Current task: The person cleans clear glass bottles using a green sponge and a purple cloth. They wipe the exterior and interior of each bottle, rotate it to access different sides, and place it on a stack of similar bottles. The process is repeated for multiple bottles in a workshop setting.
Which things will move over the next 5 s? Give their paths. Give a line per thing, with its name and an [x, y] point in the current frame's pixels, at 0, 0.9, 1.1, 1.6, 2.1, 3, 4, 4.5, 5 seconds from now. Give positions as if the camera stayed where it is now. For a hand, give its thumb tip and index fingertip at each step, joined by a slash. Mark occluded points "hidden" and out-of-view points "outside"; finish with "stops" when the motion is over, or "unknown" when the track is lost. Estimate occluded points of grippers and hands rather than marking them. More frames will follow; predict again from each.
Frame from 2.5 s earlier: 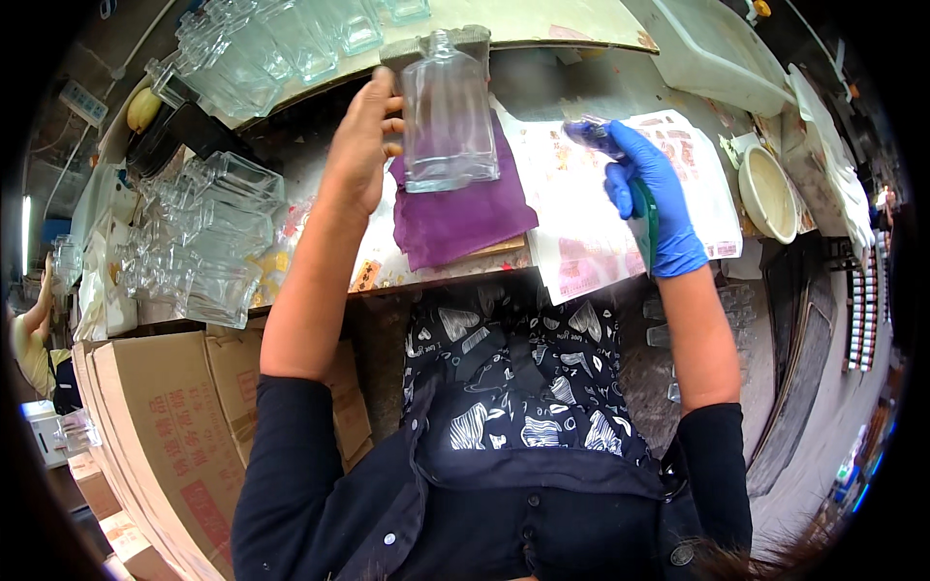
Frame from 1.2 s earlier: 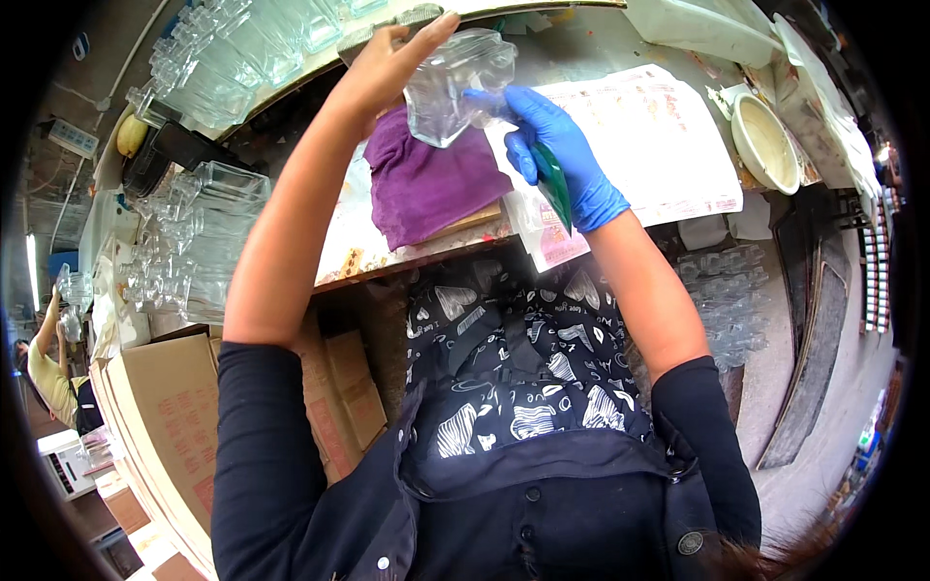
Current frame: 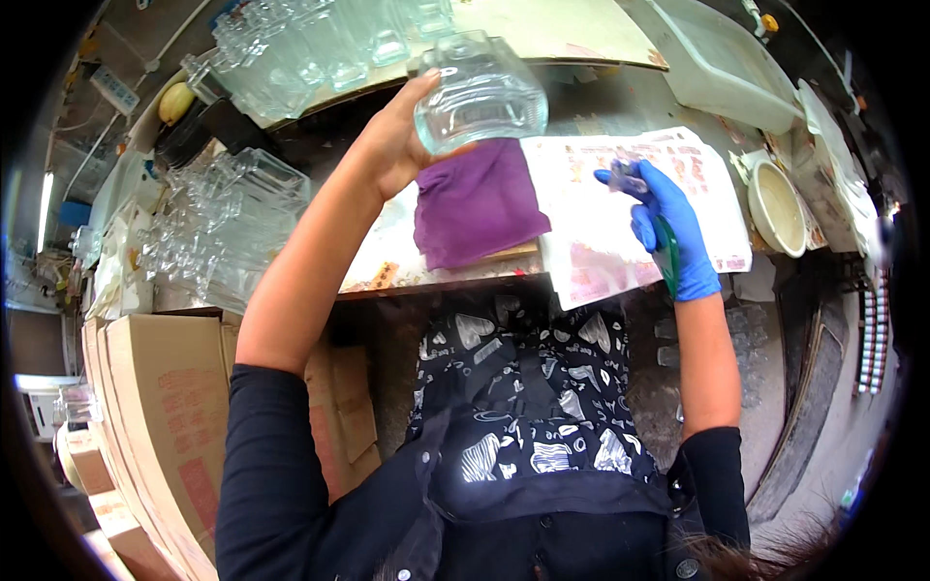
clear glass bottle: [477, 96] [480, 138] [477, 139] [474, 136] stops
green squeegee: [667, 253] [560, 169] [562, 180] [568, 206] [572, 232] [564, 218] [554, 222] [560, 226] [563, 227]
gold and pink decal: [626, 177] [465, 112] stops
left hand: [436, 78]/[452, 86] [429, 119]/[437, 120] [452, 92]/[445, 104] [464, 100]/[424, 74] [457, 140]/[441, 117] [455, 158]/[437, 123] [447, 95]/[432, 100] [451, 154]/[430, 128] [443, 150]/[434, 128]
right hand: [648, 161]/[616, 169] [488, 149]/[454, 120] [497, 177]/[458, 141] [526, 161]/[494, 126] [518, 167]/[517, 129] [493, 149]/[498, 145] [496, 137]/[507, 157] [496, 145]/[507, 163] [496, 146]/[509, 164]

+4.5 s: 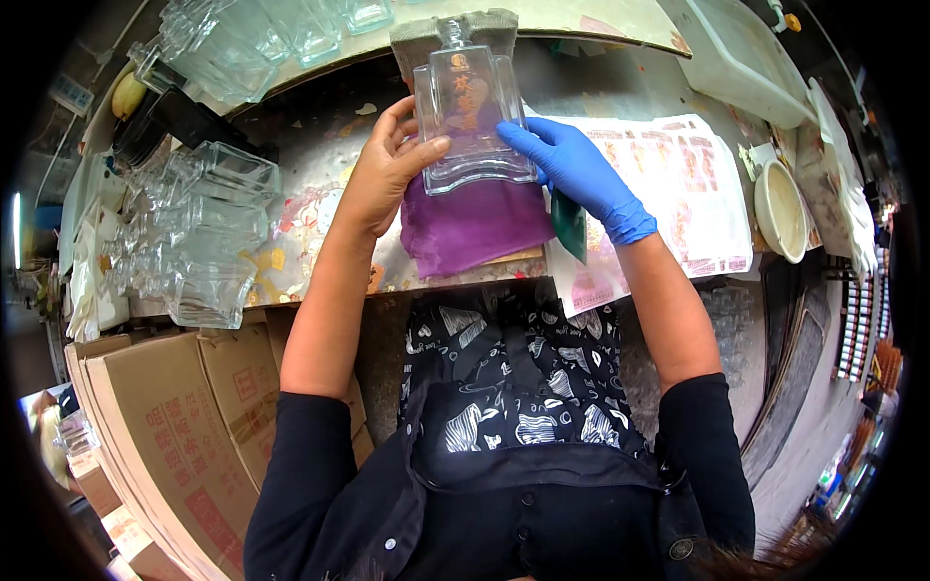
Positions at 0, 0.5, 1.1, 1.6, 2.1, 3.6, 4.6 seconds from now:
clear glass bottle: [469, 113] [471, 115] [470, 117] [469, 113] [472, 113] [471, 118] [661, 391]
green squeegee: [568, 224] [572, 226] [571, 230] [593, 177] [590, 152] [493, 187] [647, 411]
left hand: [448, 139]/[421, 101] [439, 135]/[425, 103] [446, 149]/[421, 108] [412, 123]/[423, 105] [458, 147]/[431, 105] [412, 81]/[441, 86] [692, 289]/[692, 246]
right hand: [502, 130]/[510, 145] [503, 133]/[512, 147] [505, 139]/[511, 150] [621, 127]/[569, 136] [621, 126]/[586, 119] [529, 209]/[501, 198] [672, 386]/[675, 387]

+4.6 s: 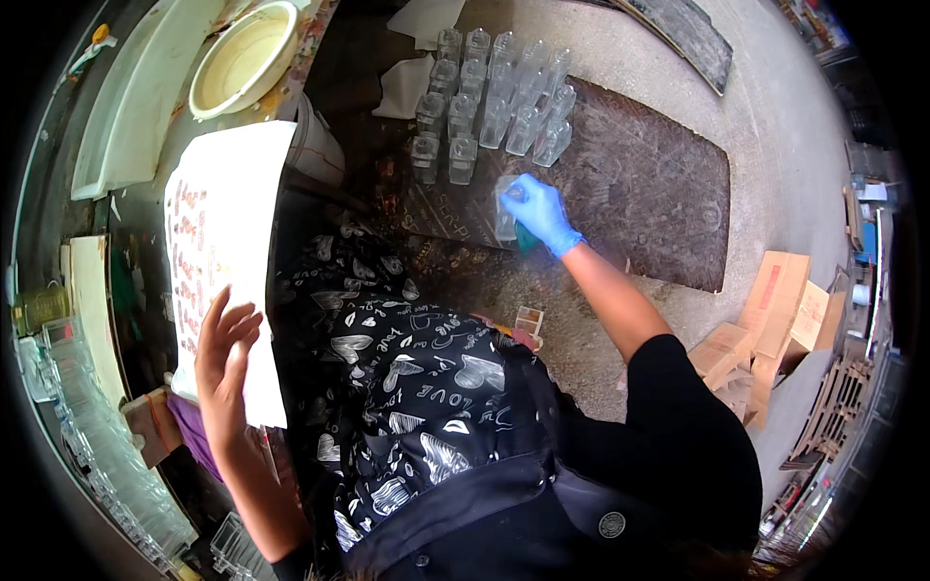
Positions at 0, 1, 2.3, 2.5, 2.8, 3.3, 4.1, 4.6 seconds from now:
clear glass bottle: hidden hidden [68, 369] [76, 418] [168, 456] [194, 440] [180, 452] [179, 437]
green squeegee: [526, 237] hidden [320, 196] [344, 162] [256, 261] [159, 437] [165, 435] [152, 420]
gold and pink decal: hidden hidden [180, 249] [180, 249] [184, 298] [180, 518] [183, 506] [172, 501]
left hand: [238, 338]/[224, 291] [72, 365]/[75, 402] [57, 372]/[72, 407] [61, 429]/[64, 424] [150, 476]/[152, 447] [175, 458]/[184, 434] [164, 467]/[172, 443] [165, 460]/[172, 434]
right hand: [502, 196]/[509, 186] [510, 140]/[517, 141] [284, 157]/[290, 153] [333, 124]/[335, 123] [192, 251]/[194, 243] [176, 470]/[170, 458] [181, 458]/[177, 450] [176, 463]/[173, 449]

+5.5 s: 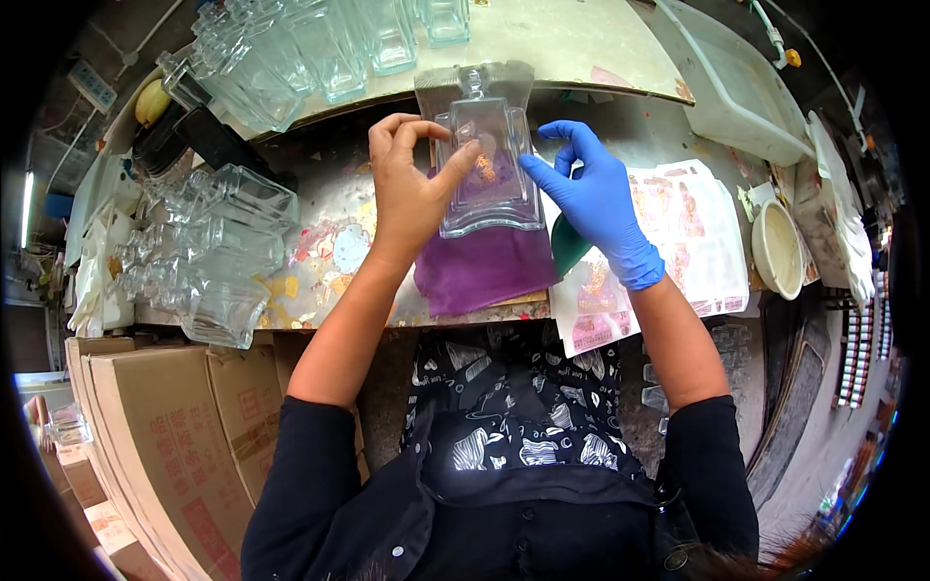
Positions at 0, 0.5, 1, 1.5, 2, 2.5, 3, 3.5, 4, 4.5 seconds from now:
green squeegee: [568, 247] [540, 227] [540, 227] [571, 243] [570, 265] [563, 264] [566, 267] [567, 266] [564, 267] [603, 248]
gold and pink decal: [485, 163] [489, 161] [484, 156] [482, 144] [484, 153] [485, 148] stops
left hand: [470, 151]/[439, 134] [478, 156]/[463, 136] [487, 151]/[470, 129] [444, 132]/[415, 110] [469, 164]/[438, 124] [481, 110]/[449, 103] [465, 186]/[438, 145] stops
right hand: [524, 165]/[548, 139] [491, 154]/[494, 143] [494, 153]/[498, 146] [522, 146]/[527, 149] [510, 186]/[514, 182] [509, 177]/[513, 184] [512, 183]/[518, 190] [516, 183]/[519, 192] [523, 174]/[518, 191] [616, 176]/[566, 200]

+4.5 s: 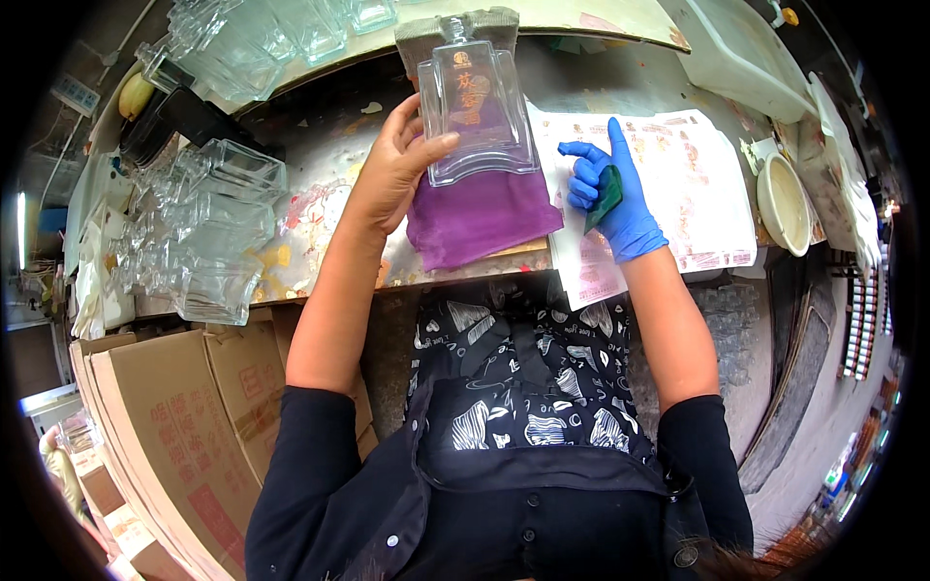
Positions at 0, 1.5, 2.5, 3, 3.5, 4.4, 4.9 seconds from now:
clear glass bottle: [475, 107] [477, 108] [591, 188] [668, 390] [659, 389] hidden hidden
green squeegee: [604, 198] [494, 217] [696, 253] [661, 406] hidden hidden hidden
gold and pink decal: [471, 92] [477, 94] [609, 194] hidden hidden hidden hidden
left hand: [450, 134]/[432, 99] [386, 108]/[412, 101] [597, 175]/[587, 84] [691, 220]/[683, 175] [564, 147]/[544, 106] outside outside
right hand: [613, 124]/[562, 149] [514, 204]/[496, 196] [699, 185]/[674, 112] [687, 388]/[688, 389] [678, 379]/[680, 383] [730, 264]/[728, 246] [703, 274]/[716, 234]

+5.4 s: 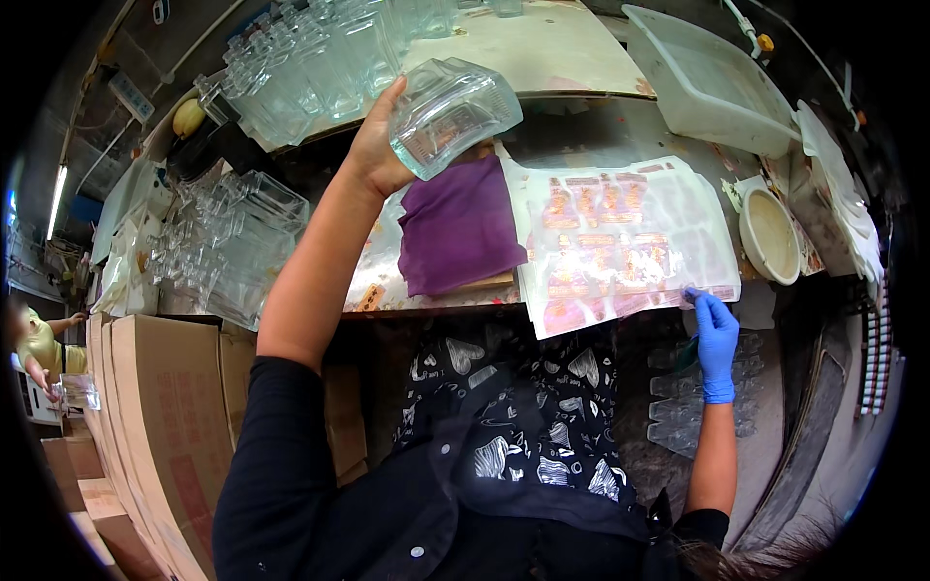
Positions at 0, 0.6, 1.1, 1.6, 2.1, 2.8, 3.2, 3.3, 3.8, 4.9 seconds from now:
clear glass bottle: [450, 113] [465, 149] [464, 164] stops
green squeegee: [684, 353] [620, 263] [521, 221] [527, 232] [533, 242] [529, 253] [529, 249] [539, 241] [532, 250] [556, 222]
gold and pink decal: [689, 296] [574, 184] [453, 146] stops
left hand: [407, 80]/[456, 86] [428, 113]/[446, 128] [435, 125]/[446, 140] [451, 126]/[442, 128] [449, 186]/[431, 142] [454, 132]/[435, 125] [443, 126]/[434, 125] [425, 139]/[430, 135] [429, 175]/[429, 158] [416, 167]/[429, 159]
right hand: [703, 299]/[694, 291] [602, 173]/[574, 177] [477, 180]/[463, 163] [471, 219]/[456, 197] [474, 173]/[497, 174] [478, 181]/[492, 191] [491, 169]/[492, 185] [497, 165]/[495, 187] [482, 179]/[496, 196] [560, 159]/[523, 179]

